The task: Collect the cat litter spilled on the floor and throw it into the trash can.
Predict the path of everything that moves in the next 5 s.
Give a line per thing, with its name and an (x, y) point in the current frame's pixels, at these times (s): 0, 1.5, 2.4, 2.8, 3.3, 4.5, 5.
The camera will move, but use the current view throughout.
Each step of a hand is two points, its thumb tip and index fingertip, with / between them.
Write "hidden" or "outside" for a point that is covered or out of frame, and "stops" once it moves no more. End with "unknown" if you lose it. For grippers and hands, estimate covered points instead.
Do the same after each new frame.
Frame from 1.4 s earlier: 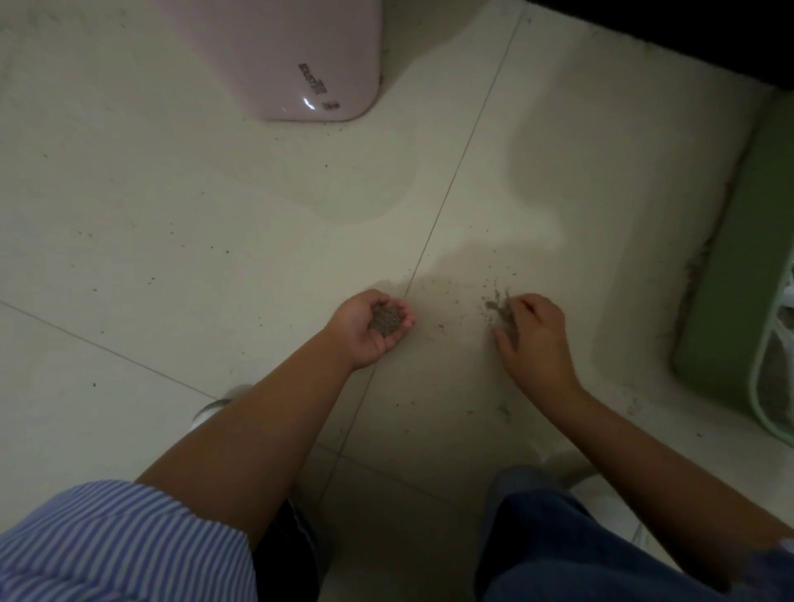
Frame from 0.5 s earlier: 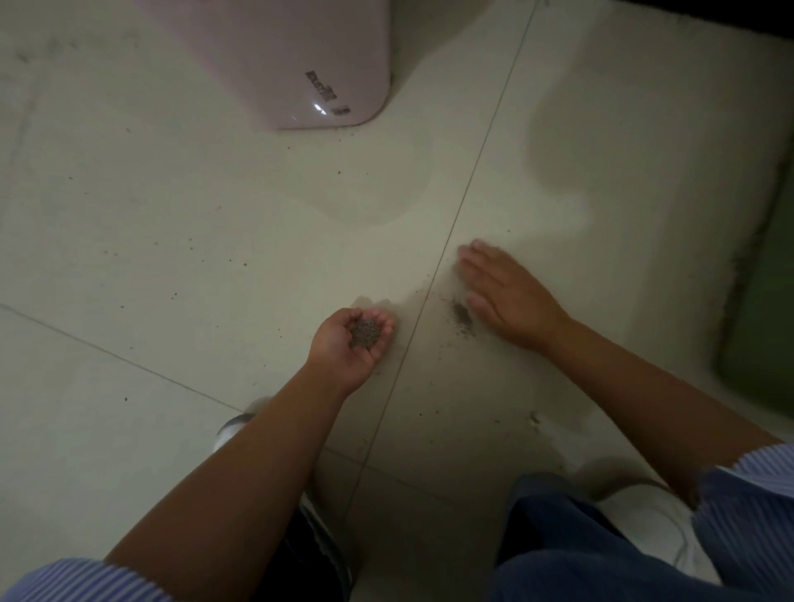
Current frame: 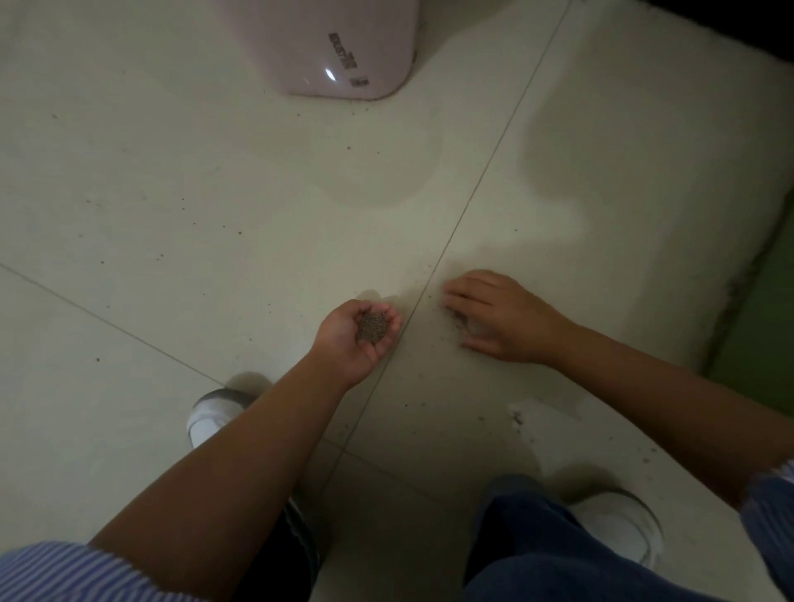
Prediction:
handful of gray cat litter: (372, 325) (381, 331) (386, 334) (377, 332) (384, 336) (388, 342) (391, 343)
left hand: (374, 302)/(382, 306) (384, 313)/(393, 318) (390, 313)/(404, 319) (378, 314)/(391, 317) (386, 317)/(401, 320) (391, 321)/(407, 328) (398, 325)/(408, 331)
right hand: (459, 337)/(452, 300) (471, 332)/(459, 317) (470, 317)/(478, 300) (474, 363)/(464, 347) (439, 311)/(434, 310) (478, 317)/(486, 335) (457, 318)/(458, 317)

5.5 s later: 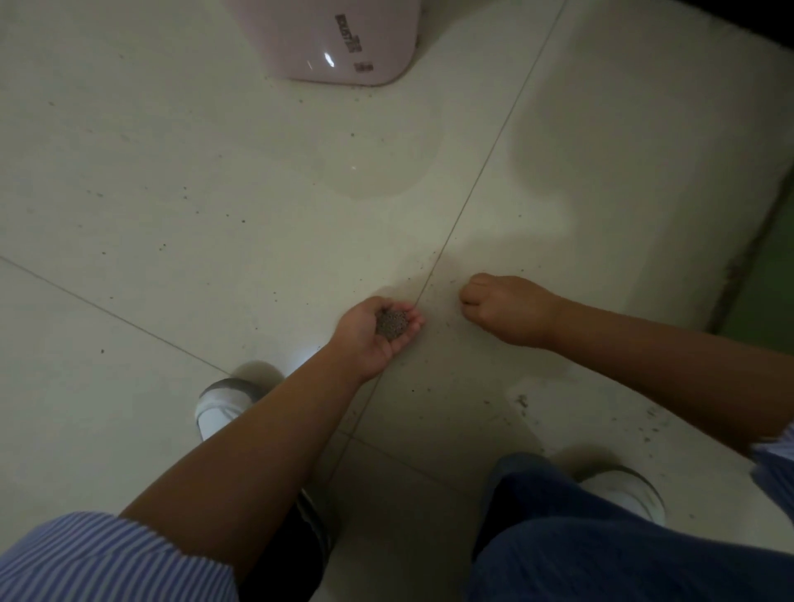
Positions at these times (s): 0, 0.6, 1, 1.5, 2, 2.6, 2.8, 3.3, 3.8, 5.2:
handful of gray cat litter: (391, 323) (406, 326) (398, 326) (397, 325) (412, 325) (397, 326) (398, 326) (372, 317) (341, 331) (387, 338)
left hand: (393, 303)/(409, 309) (405, 307)/(420, 312) (402, 308)/(415, 314) (400, 307)/(414, 312) (413, 307)/(432, 315) (399, 307)/(414, 314) (401, 308)/(418, 314) (373, 298)/(382, 302) (341, 309)/(352, 314) (385, 317)/(398, 321)
right hand: (476, 302)/(479, 321) (457, 308)/(453, 304) (477, 331)/(484, 310) (489, 306)/(482, 312) (470, 304)/(467, 304) (491, 301)/(486, 311) (475, 298)/(470, 310) (476, 299)/(496, 266) (401, 296)/(404, 273) (455, 346)/(463, 308)

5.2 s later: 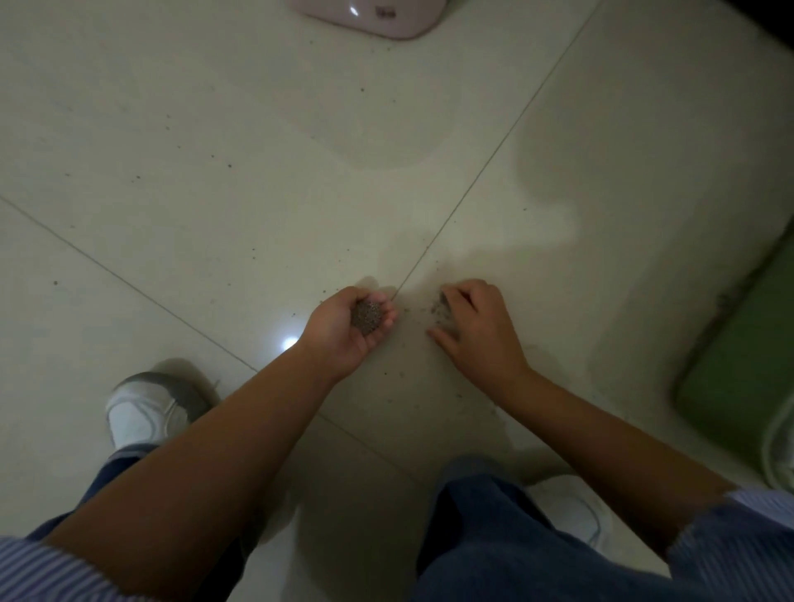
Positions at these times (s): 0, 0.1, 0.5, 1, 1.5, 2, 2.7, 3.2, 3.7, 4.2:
handful of gray cat litter: (367, 315) (370, 315) (371, 311) (388, 316) (370, 315) (373, 313) (377, 313) (375, 314) (375, 313) (429, 284)
left hand: (369, 293)/(381, 299) (372, 293)/(387, 300) (374, 289)/(389, 297) (393, 295)/(408, 302) (374, 294)/(385, 301) (376, 295)/(389, 301) (376, 296)/(404, 304) (374, 291)/(404, 303) (373, 293)/(405, 304) (425, 263)/(454, 272)
right hand: (436, 335)/(451, 296) (438, 320)/(450, 295) (458, 304)/(451, 311) (449, 277)/(444, 285) (439, 309)/(444, 317) (454, 327)/(458, 295) (469, 295)/(460, 305) (455, 314)/(463, 299) (462, 295)/(460, 304) (509, 245)/(496, 256)

